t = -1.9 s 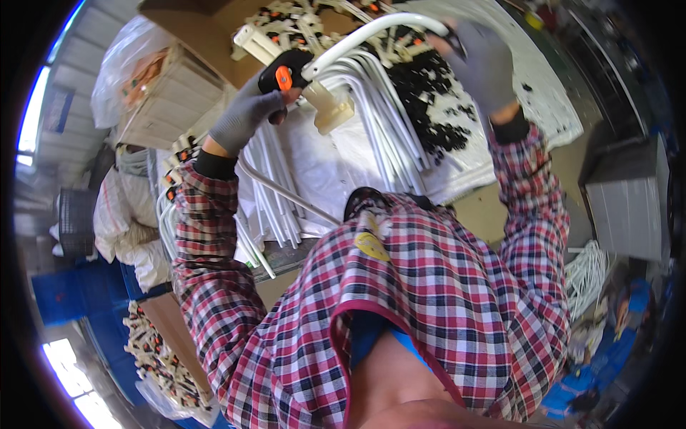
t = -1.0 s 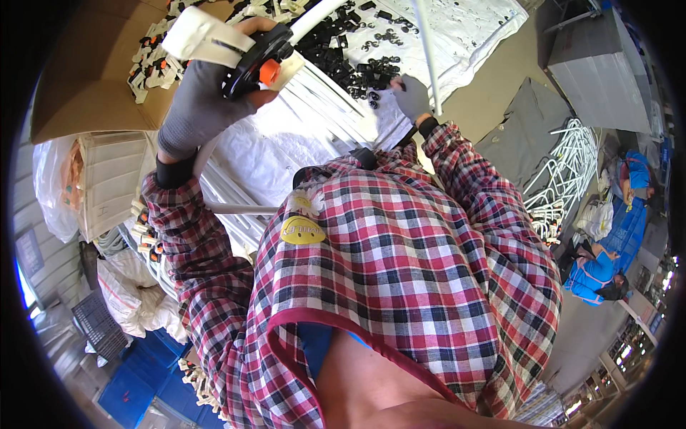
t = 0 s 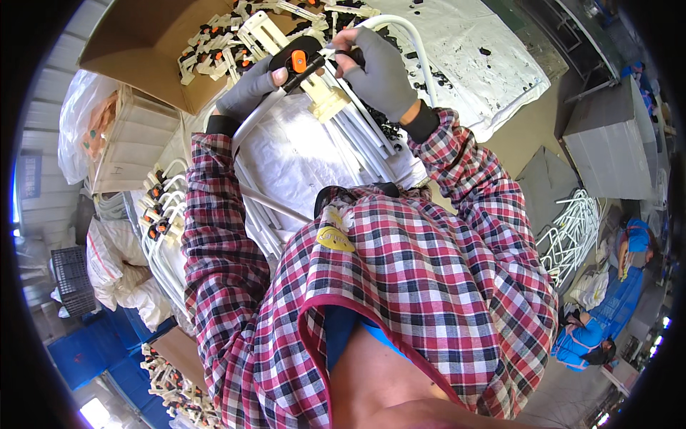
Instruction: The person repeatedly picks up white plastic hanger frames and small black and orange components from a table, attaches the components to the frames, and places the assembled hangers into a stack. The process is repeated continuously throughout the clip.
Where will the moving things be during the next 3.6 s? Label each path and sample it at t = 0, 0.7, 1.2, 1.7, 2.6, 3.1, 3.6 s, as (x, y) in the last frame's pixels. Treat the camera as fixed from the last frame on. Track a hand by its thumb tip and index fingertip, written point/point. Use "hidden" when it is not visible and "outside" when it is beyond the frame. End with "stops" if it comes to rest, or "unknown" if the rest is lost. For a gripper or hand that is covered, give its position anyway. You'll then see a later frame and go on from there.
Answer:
white U-shaped tube frame: (305, 73) (313, 75) (322, 73) (205, 6) (144, 255) stops
cream and black bracket with orange button: (298, 62) (305, 63) (316, 60) (197, 1) (139, 256) stops
left hand: (290, 76)/(308, 56) (301, 83)/(313, 59) (288, 109)/(287, 70) (231, 156)/(182, 160) (214, 233)/(203, 231) (228, 189)/(214, 187) (206, 174)/(199, 169)
right hand: (339, 59)/(336, 47) (328, 67)/(324, 47) (378, 46)/(386, 27) (345, 105)/(344, 108) (366, 130)/(370, 120) (354, 143)/(358, 130) (330, 117)/(339, 104)

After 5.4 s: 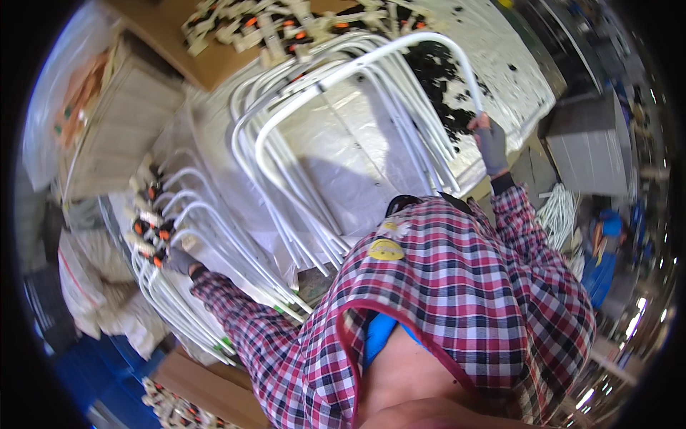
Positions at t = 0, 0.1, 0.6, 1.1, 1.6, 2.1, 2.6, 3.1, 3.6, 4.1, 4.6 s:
white U-shaped tube frame: (334, 77) (338, 95) (368, 72) (194, 133) (209, 169) (203, 183) (276, 134) (281, 131) (363, 77) (347, 87) (231, 196)
small black plastic clip: hidden hidden hidden hidden (459, 123) (453, 131) (439, 88) (451, 106) hidden hidden hidden
left hand: (166, 242)/(159, 244) (165, 232)/(155, 235) (374, 85)/(370, 66) (208, 124)/(210, 133) (215, 158)/(219, 166) (216, 172)/(215, 174) (293, 128)/(277, 115) (294, 129)/(281, 124) (375, 103)/(355, 73) (350, 120)/(342, 100) (238, 193)/(232, 184)
right hand: (484, 116)/(472, 130) (486, 120)/(475, 136) (514, 125)/(496, 142) (476, 88)/(481, 88) (454, 130)/(461, 123) (450, 137)/(451, 123) (430, 91)/(434, 80) (445, 107)/(441, 116) (390, 81)/(390, 76) (365, 110)/(358, 94) (403, 82)/(406, 78)

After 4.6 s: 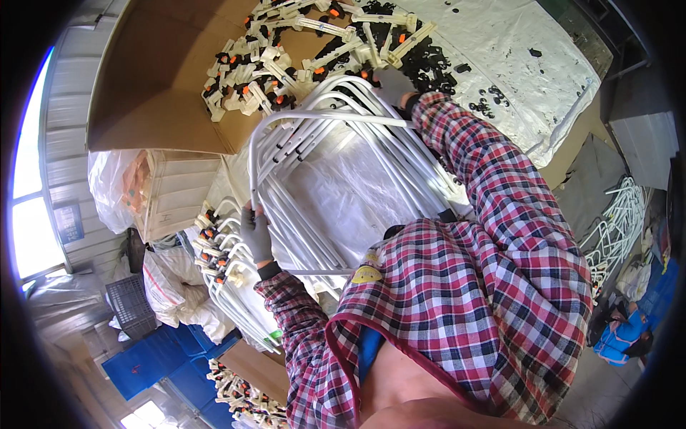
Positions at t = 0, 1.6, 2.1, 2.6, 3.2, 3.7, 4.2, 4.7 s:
white U-shaped tube frame: (255, 209) (304, 144) (319, 147) (249, 199) (249, 199) (249, 169) (249, 170) (287, 125)
cream and black bracket with orange button: hidden (393, 50) (338, 142) (243, 197) (241, 200) (241, 170) (236, 174) (275, 123)
small black plastic clip: hidden hidden hidden hidden (428, 94) (440, 113) (442, 110) (382, 49)
left hand: (259, 207)/(256, 201) (305, 166)/(288, 140) (336, 143)/(335, 118) (254, 195)/(250, 189) (249, 196)/(250, 195) (252, 168)/(247, 158) (243, 173)/(243, 166) (287, 128)/(288, 112)
right hand: (375, 85)/(378, 80) (388, 89)/(381, 70) (355, 145)/(322, 109) (458, 72)/(461, 69) (430, 100)/(432, 93) (438, 117)/(435, 109) (440, 113)/(433, 117) (369, 67)/(386, 62)

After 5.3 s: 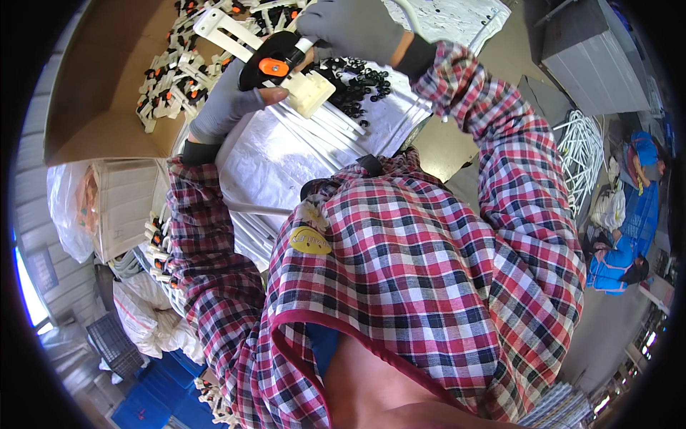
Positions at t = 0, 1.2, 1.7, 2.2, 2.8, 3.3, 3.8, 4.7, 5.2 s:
white U-shaped tube frame: (284, 73) (251, 67) (247, 67) (250, 62) (117, 104) (177, 270) (188, 271) stops
cream and black bracket with orange button: (272, 65) (241, 60) (239, 58) (241, 57) (128, 122) (173, 270) (184, 272) stops
white U-shaped tube frame: hidden hidden hidden hidden hidden hidden (210, 110) (177, 70) (165, 18)
left hand: (283, 96)/(283, 51) (234, 72)/(258, 48) (234, 69)/(258, 47) (243, 110)/(229, 85) (188, 244)/(162, 274) (242, 260)/(236, 259) (252, 215)/(234, 219) (192, 208)/(186, 208) (158, 159)/(139, 148)
right hand: (306, 53)/(317, 32) (294, 48)/(283, 35) (275, 56)/(261, 37) (320, 26)/(320, 3) (300, 99)/(299, 104) (323, 133)/(323, 128) (331, 102)/(333, 92) (316, 89)/(322, 76) (403, 30)/(386, 55)

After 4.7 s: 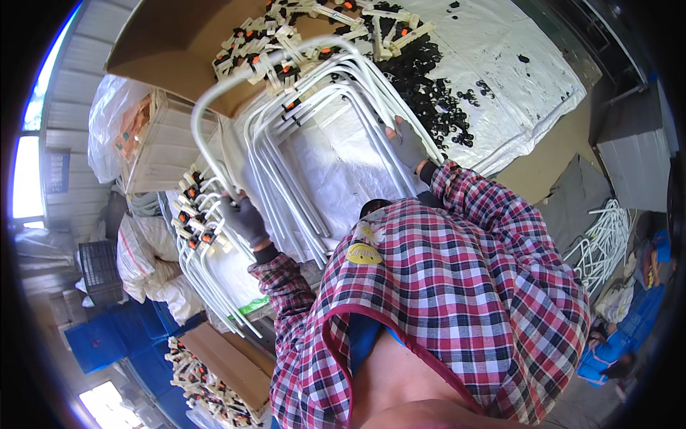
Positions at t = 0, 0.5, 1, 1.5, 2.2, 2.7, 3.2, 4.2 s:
white U-shaped tube frame: (268, 60) (273, 10) (237, 140) (204, 210) (212, 186) (218, 185) (245, 147) (311, 93)
small black plastic clip: hidden hidden hidden (429, 105) (454, 117) (465, 146) (425, 90) hidden
left hand: (240, 190)/(234, 187) (234, 140)/(217, 121) (245, 134)/(246, 145) (211, 210)/(214, 215) (224, 181)/(217, 177) (229, 179)/(225, 179) (265, 143)/(249, 131) (314, 92)/(309, 76)
right hand: (387, 130)/(395, 119) (479, 103)/(457, 121) (444, 98)/(444, 94) (426, 111)/(433, 100) (449, 129)/(446, 116) (460, 156)/(456, 145) (413, 103)/(424, 93) (383, 14)/(379, 7)

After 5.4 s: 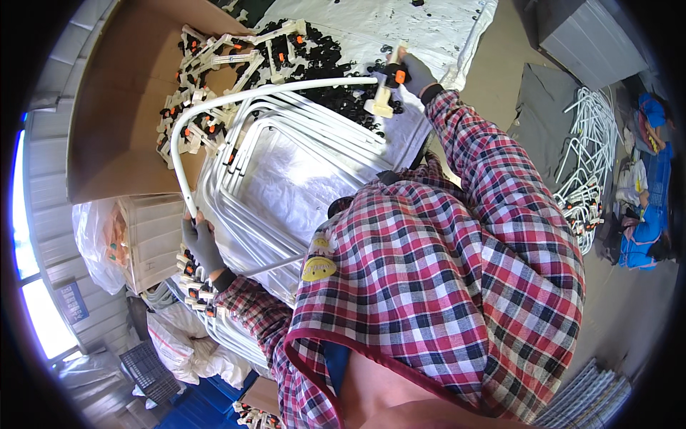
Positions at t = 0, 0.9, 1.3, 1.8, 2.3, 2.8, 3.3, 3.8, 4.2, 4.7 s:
white U-shaped tube frame: (195, 218) (190, 203) (192, 203) (249, 136) (231, 134) (208, 191) (190, 247) (186, 231) (194, 199) (266, 137)
cream and black bracket with orange button: (393, 76) (397, 64) (378, 71) (298, 27) (221, 141) (200, 199) (185, 254) (179, 235) (185, 202) (250, 134)
small black plastic clip: hidden hidden hidden hidden hidden hidden (389, 73) (397, 90) (389, 92) (280, 109)
left hand: (198, 214)/(198, 212) (193, 199)/(193, 195) (193, 200)/(191, 194) (257, 143)/(241, 117) (234, 151)/(225, 131) (210, 202)/(199, 181) (193, 247)/(182, 236) (190, 230)/(182, 219) (195, 199)/(184, 181) (259, 161)/(267, 100)
right hand: (403, 49)/(391, 53) (398, 37)/(387, 49) (376, 50)/(371, 64) (304, 58)/(296, 47) outside (389, 3)/(393, 3) (381, 79)/(381, 74) (390, 93)/(386, 83) (385, 94)/(383, 91) (294, 91)/(300, 81)

